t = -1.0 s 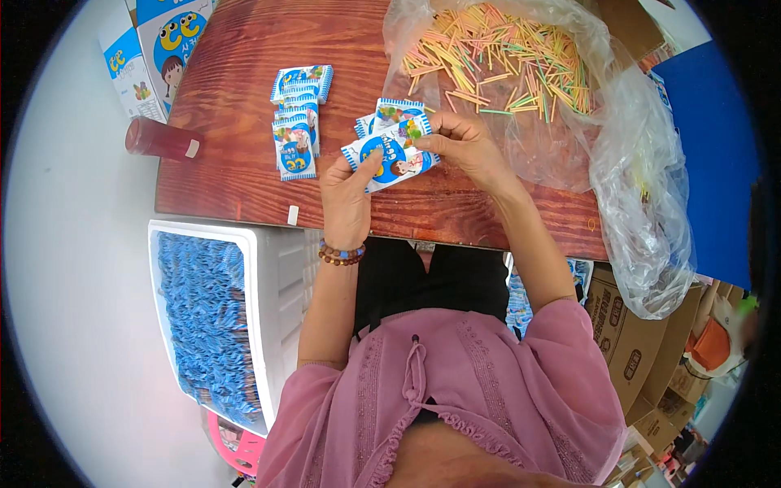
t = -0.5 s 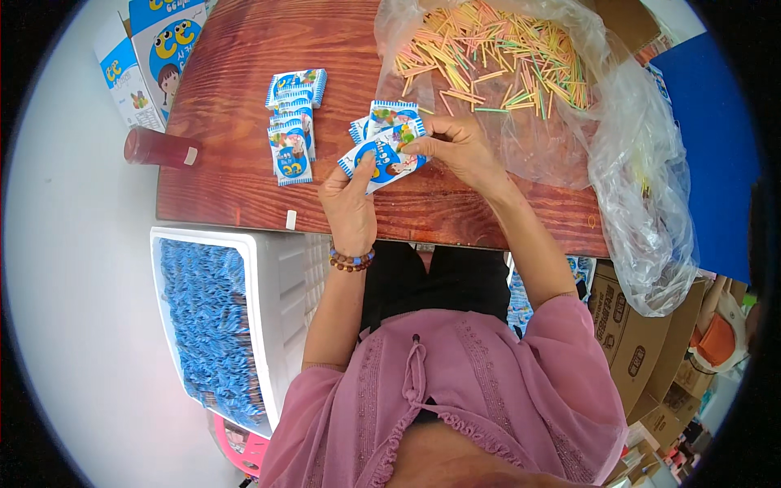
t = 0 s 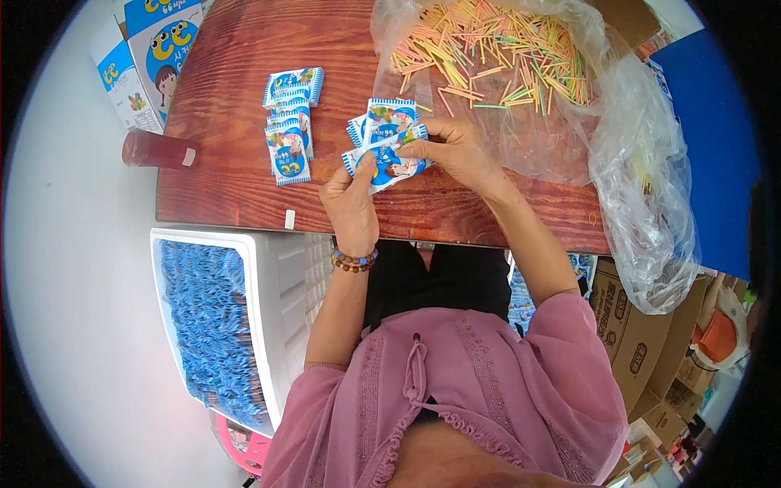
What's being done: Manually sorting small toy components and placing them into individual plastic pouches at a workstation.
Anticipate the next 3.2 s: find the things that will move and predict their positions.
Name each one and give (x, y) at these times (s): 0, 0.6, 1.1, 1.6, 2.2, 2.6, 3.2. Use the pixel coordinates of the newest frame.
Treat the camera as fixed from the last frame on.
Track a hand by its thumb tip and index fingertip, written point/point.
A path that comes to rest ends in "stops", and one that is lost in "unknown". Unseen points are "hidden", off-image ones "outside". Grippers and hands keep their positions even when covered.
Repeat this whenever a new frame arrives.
blue and white printed pouch: (388, 160) (389, 165) (386, 167) (376, 190) (382, 190) stops
left hand: (366, 159)/(371, 153) (363, 158)/(378, 152) (352, 165)/(371, 160) (347, 193)/(360, 190) (355, 191)/(365, 189) stops
right hand: (404, 151)/(396, 143) (409, 182)/(396, 163) (427, 168)/(417, 161) (438, 50)/(450, 41) (457, 43)/(456, 42) (474, 59)/(478, 56) (455, 60)/(462, 48)

